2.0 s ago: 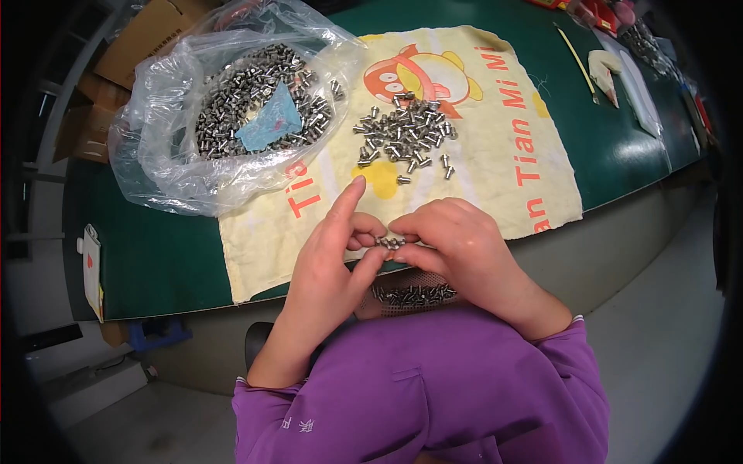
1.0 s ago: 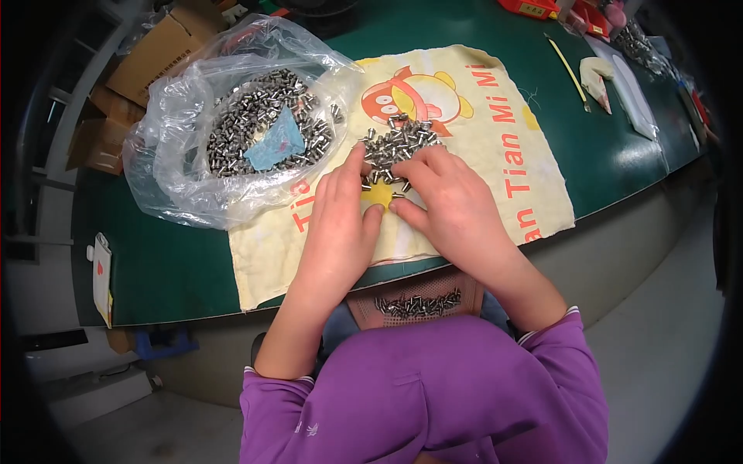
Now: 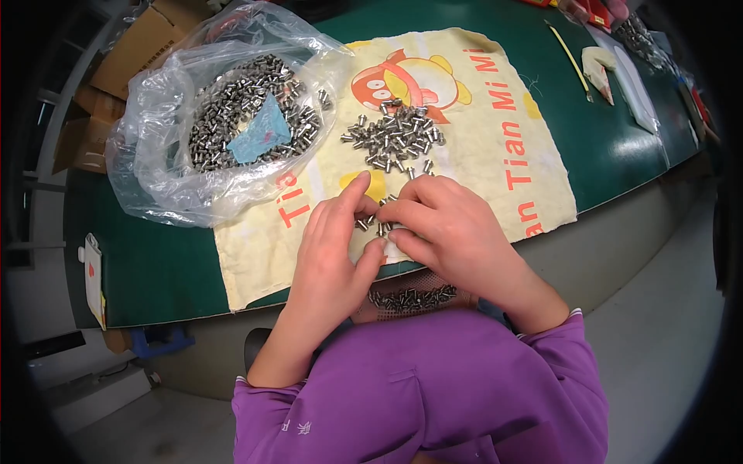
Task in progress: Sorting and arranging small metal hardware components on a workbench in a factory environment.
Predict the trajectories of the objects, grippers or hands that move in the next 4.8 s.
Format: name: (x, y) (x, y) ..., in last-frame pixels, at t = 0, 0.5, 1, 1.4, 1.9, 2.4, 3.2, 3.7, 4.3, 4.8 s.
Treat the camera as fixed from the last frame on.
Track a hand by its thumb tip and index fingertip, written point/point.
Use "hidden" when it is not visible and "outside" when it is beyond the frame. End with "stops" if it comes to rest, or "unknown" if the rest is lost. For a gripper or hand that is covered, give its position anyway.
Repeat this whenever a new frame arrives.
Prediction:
left hand: (374, 242)/(368, 176) (367, 242)/(360, 179) (369, 240)/(370, 176) (375, 238)/(366, 175) (352, 243)/(350, 226) (344, 239)/(342, 230) (361, 240)/(348, 170) (368, 242)/(353, 169) (372, 243)/(346, 168) (372, 244)/(345, 172)
right hand: (402, 238)/(395, 216) (410, 240)/(410, 223) (410, 237)/(406, 224) (410, 237)/(406, 224) (424, 241)/(427, 225) (410, 250)/(412, 234) (418, 232)/(406, 214) (420, 222)/(407, 206) (407, 235)/(399, 214) (403, 241)/(399, 218)

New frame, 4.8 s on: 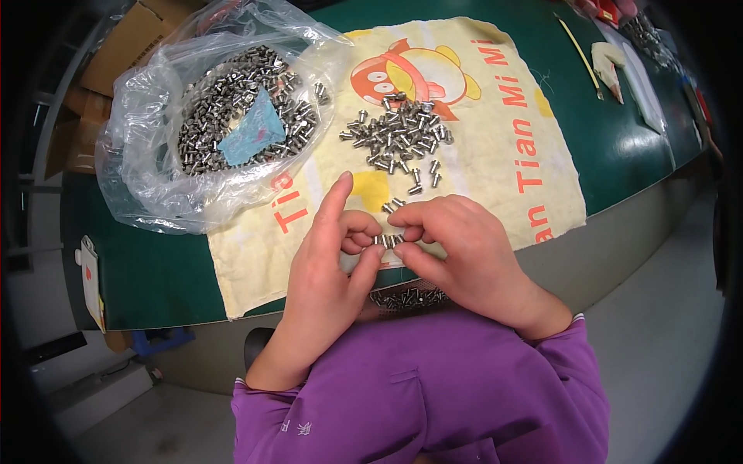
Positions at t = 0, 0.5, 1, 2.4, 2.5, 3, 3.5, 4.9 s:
row of small metal screws: (388, 241) (388, 242) (389, 245) (387, 247) (386, 247) (399, 247) (401, 256) hidden
right hand: (408, 247)/(404, 223) (407, 247)/(403, 225) (408, 252)/(402, 233) (413, 261)/(406, 248) (415, 260)/(409, 248) (415, 260)/(417, 234) (413, 266)/(414, 251) (454, 190)/(449, 169)

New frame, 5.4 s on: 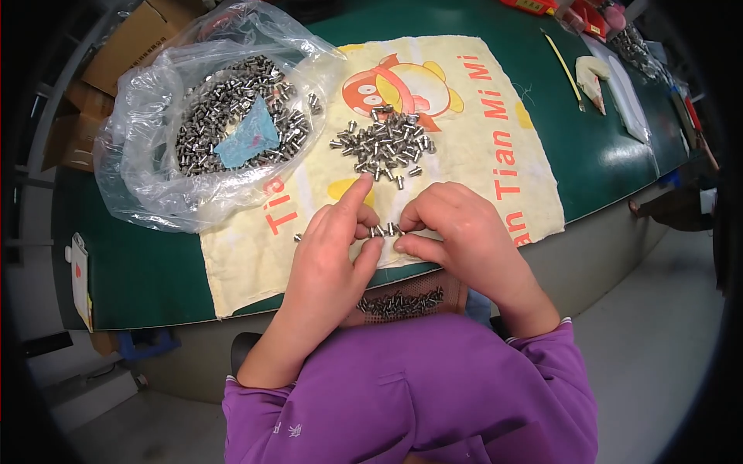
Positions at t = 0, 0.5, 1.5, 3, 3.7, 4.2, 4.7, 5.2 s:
left hand: (376, 244)/(367, 176) (374, 244)/(374, 178) (291, 238)/(274, 207) (294, 269)/(285, 249) (272, 252)/(264, 227) (237, 237)/(218, 211) (246, 235)/(228, 208) (261, 224)/(239, 203)
right hand: (406, 246)/(412, 227) (403, 246)/(401, 225) (454, 76)/(460, 40) outside (618, 421)/(617, 418) (609, 176)/(599, 163) (618, 179)/(605, 170) (627, 180)/(616, 171)

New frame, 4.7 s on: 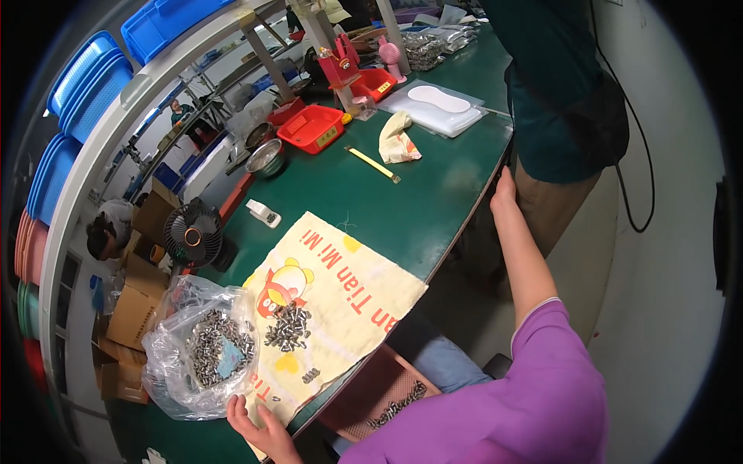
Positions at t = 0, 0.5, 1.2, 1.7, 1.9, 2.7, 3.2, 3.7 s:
small white drawer: hidden hidden (503, 157) (528, 154) (528, 154) (528, 154) (509, 167) (508, 162)
left hand: (258, 409)/(240, 397) (261, 399)/(243, 392) (330, 424)/(323, 418) (319, 410)/(314, 410) (323, 426)/(319, 429) (337, 425)/(331, 436) (330, 424)/(325, 429) (334, 422)/(328, 429)
right hand: (506, 162)/(496, 167) (516, 149)/(506, 153) (522, 153)/(510, 157) (569, 341)/(558, 331) (575, 369)/(562, 363) (537, 175)/(530, 164) (509, 158)/(503, 158) (515, 153)/(519, 137)

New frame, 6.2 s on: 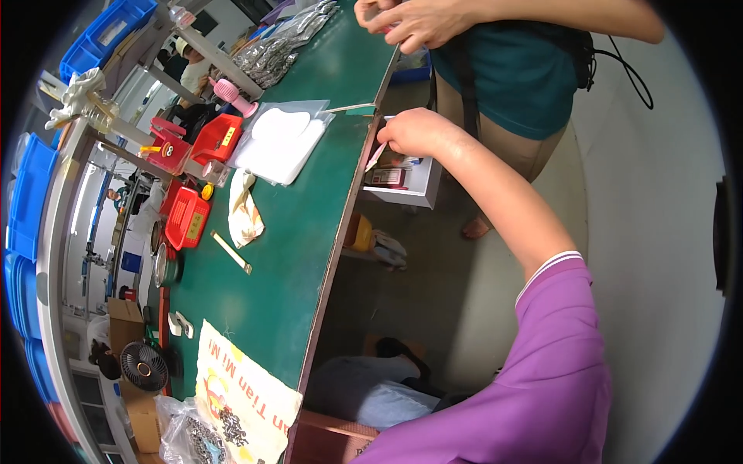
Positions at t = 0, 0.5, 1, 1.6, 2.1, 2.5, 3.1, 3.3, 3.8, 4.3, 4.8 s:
flat pink pad: (376, 155) (388, 164) (392, 157) (396, 157) hidden hidden hidden hidden hidden hidden hidden
small blue and white box: hidden hidden (395, 138) (394, 125) (404, 145) (395, 168) stops
left hand: outside outside outside outside outside outside outside outside (249, 451)/(236, 438) (246, 417)/(233, 408) (235, 417)/(224, 409)
right hand: (396, 145)/(387, 146) (409, 148)/(391, 147) (418, 151)/(404, 133) (420, 125)/(412, 98) (418, 146)/(407, 122) (419, 124)/(408, 109) (368, 190)/(351, 179) (292, 257)/(272, 249) (269, 230)/(263, 211) (274, 213)/(273, 193) (276, 214)/(274, 194)

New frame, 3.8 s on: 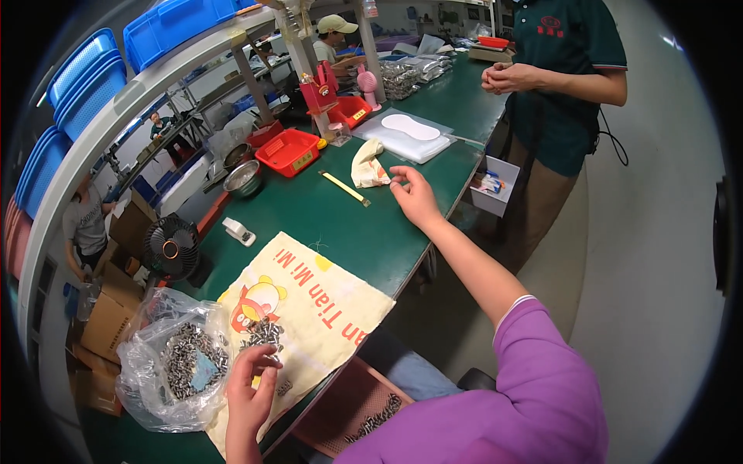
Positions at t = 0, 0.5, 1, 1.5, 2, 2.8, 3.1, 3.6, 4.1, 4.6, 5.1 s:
left hand: (273, 371)/(269, 349) (286, 333)/(283, 315) (275, 328)/(272, 313) (273, 325)/(270, 313) (273, 325)/(270, 312) (274, 325)/(272, 313) (278, 325)/(274, 311) (276, 324)/(273, 310) (275, 328)/(271, 313) (236, 256)/(233, 226) (238, 230)/(240, 220)
right hand: (391, 185)/(392, 171) (401, 176)/(401, 165) (402, 177)/(401, 166) (401, 177)/(401, 166) (406, 174)/(406, 164) (482, 106)/(473, 111) (479, 145)/(461, 144) (443, 144)/(447, 137) (417, 154)/(413, 146) (373, 209)/(363, 195) (371, 209)/(363, 200)

